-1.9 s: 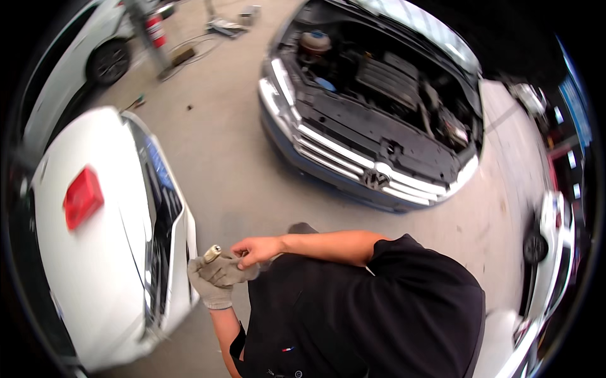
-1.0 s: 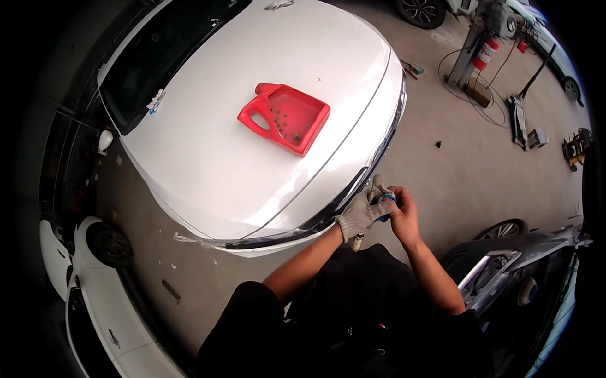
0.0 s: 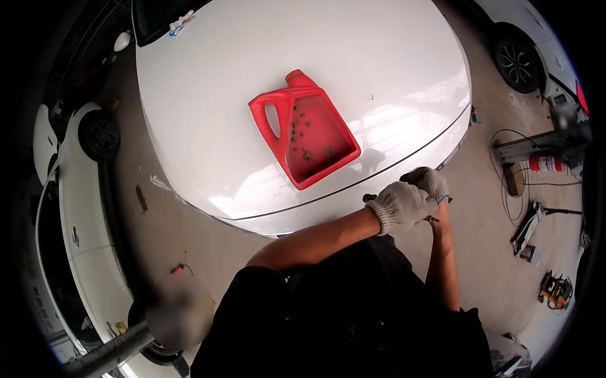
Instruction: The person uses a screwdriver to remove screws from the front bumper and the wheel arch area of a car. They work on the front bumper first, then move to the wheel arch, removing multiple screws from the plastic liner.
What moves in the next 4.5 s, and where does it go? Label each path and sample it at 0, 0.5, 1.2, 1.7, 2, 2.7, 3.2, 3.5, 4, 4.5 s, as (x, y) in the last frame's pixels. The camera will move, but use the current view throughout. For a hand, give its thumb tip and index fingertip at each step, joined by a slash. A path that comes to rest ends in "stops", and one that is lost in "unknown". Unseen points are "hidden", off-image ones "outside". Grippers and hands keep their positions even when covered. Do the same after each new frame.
screwdriver with pale handle: (424, 217) (355, 227) (268, 233) (273, 240) (290, 215) (275, 234) (296, 220) (304, 214) (293, 206) (310, 219)
red cut-open plastic jug: (306, 132) (302, 131) (314, 126) (306, 129) (286, 132) (305, 129) (308, 130) (313, 132) (298, 130) (297, 129)
handful of small screws: (306, 144) hidden hidden hidden hidden hidden hidden hidden (320, 129) (324, 180)
left hand: (420, 215)/(418, 208) (399, 189)/(391, 184) (273, 218)/(276, 219) (266, 212)/(273, 209) (281, 172)/(293, 172) (263, 205)/(272, 204) (296, 195)/(302, 193) (296, 190)/(301, 184) (282, 179)/(285, 166) (305, 172)/(326, 161)
right hand: (419, 178)/(413, 165) (338, 128)/(339, 115) (303, 141)/(307, 134) (305, 138)/(304, 139) (313, 150)/(304, 151) (317, 158)/(315, 155) (321, 173)/(322, 170) (329, 179)/(331, 176) (322, 126)/(314, 129) (337, 174)/(337, 179)

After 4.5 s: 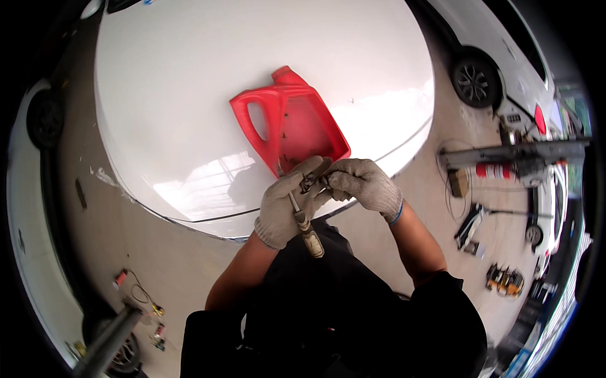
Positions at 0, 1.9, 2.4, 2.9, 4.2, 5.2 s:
screwdriver with pale handle: (304, 224) (341, 362) outside outside (312, 377) (318, 377)
handful of small screws: (314, 181) hidden (352, 367) hidden hidden hidden
left hand: (299, 173)/(320, 162) (361, 364)/(354, 366) (365, 368)/(359, 370) outside (313, 364)/(312, 366) (313, 369)/(311, 370)
right hand: (331, 177)/(327, 181) (355, 377)/(348, 375) outside outside outside (314, 377)/outside

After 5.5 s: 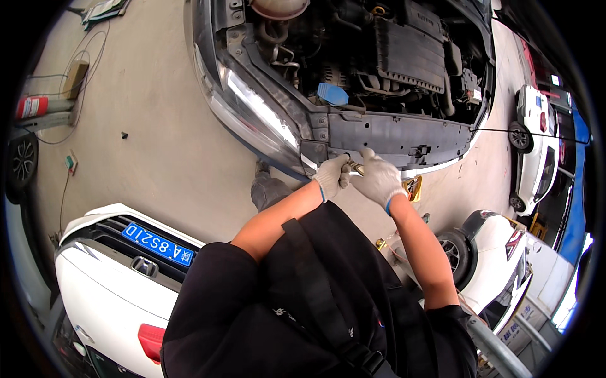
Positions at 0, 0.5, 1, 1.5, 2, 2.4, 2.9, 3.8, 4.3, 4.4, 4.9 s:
left hand: (345, 155)/(348, 164) (341, 158)/(346, 167) (326, 161)/(318, 162) (326, 180)/(320, 182) (311, 157)/(305, 164) (311, 161)/(304, 168) stops
right hand: (360, 172)/(367, 163) (359, 172)/(370, 169) (359, 167)/(369, 167) (358, 160)/(371, 157) (358, 162)/(370, 158) (357, 164)/(365, 160) (363, 157)/(367, 154) (364, 167)/(363, 162) (364, 168)/(364, 165) (361, 169)/(363, 168) (353, 168)/(361, 163)

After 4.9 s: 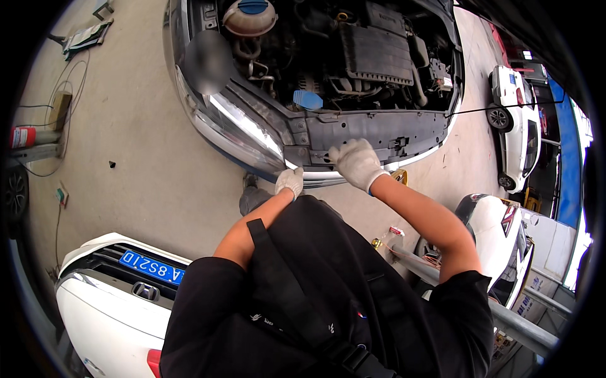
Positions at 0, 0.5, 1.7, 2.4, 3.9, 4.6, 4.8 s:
screwdriver with pale handle: (330, 158) (334, 160) (437, 229) (464, 194) (467, 159) (462, 156) (462, 156)
handful of small screws: hidden hidden (427, 202) (458, 172) hidden hidden hidden
left hand: (299, 169)/(294, 178) (299, 167)/(302, 179) (429, 193)/(436, 194) (458, 164)/(463, 167) (445, 150)/(444, 146) (442, 150)/(440, 143) (441, 151)/(439, 144)
right hand: (336, 166)/(343, 161) (339, 158)/(345, 162) (440, 240)/(435, 233) (467, 203)/(463, 199) (473, 164)/(467, 161) (467, 161)/(464, 158) (465, 162)/(464, 157)

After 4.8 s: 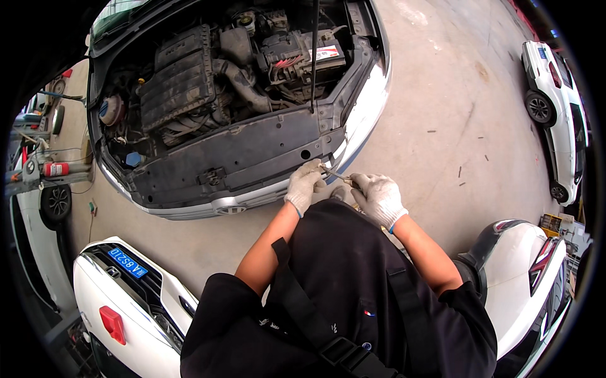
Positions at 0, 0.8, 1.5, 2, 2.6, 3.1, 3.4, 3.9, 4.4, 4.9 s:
screwdriver with pale handle: (345, 179) (337, 157) (336, 154) (337, 150) (329, 145) (327, 140) (322, 138) stops
left hand: (317, 173)/(319, 162) (320, 155)/(320, 148) (334, 176)/(338, 169) (338, 165)/(336, 172) (331, 154)/(330, 166) (331, 141)/(337, 157) (333, 142)/(338, 156) (330, 138)/(336, 152) (329, 136)/(336, 149) (326, 136)/(335, 150)
right hand: (354, 190)/(357, 180) (344, 165)/(350, 163) (346, 165)/(351, 160) (346, 157)/(351, 153) (338, 148)/(342, 141) (339, 145)/(337, 134) (331, 139)/(334, 129) (327, 137)/(331, 127) (326, 142)/(325, 124) (331, 143)/(329, 127)

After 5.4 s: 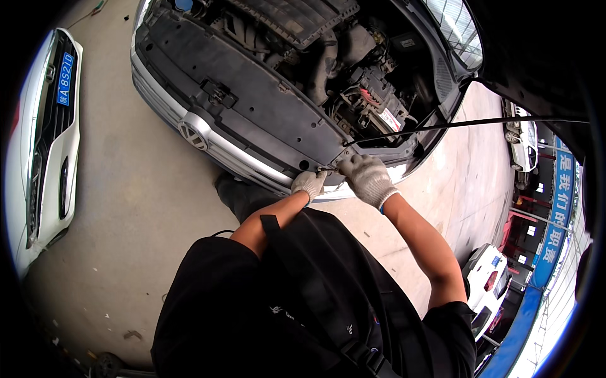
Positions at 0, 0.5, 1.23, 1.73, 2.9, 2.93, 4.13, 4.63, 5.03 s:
left hand: (324, 171)/(314, 184) (325, 171)/(315, 184) (322, 179)/(314, 189) (313, 180)/(299, 182) (307, 179)/(294, 182) (307, 179)/(294, 183) (304, 180)/(290, 185) stops
right hand: (338, 175)/(349, 162) (342, 170)/(355, 168) (340, 169)/(351, 163) (342, 174)/(353, 174) (343, 176)/(351, 175) (343, 177)/(350, 174) (342, 178)/(348, 175) (340, 190)/(343, 182) (336, 191)/(339, 189)

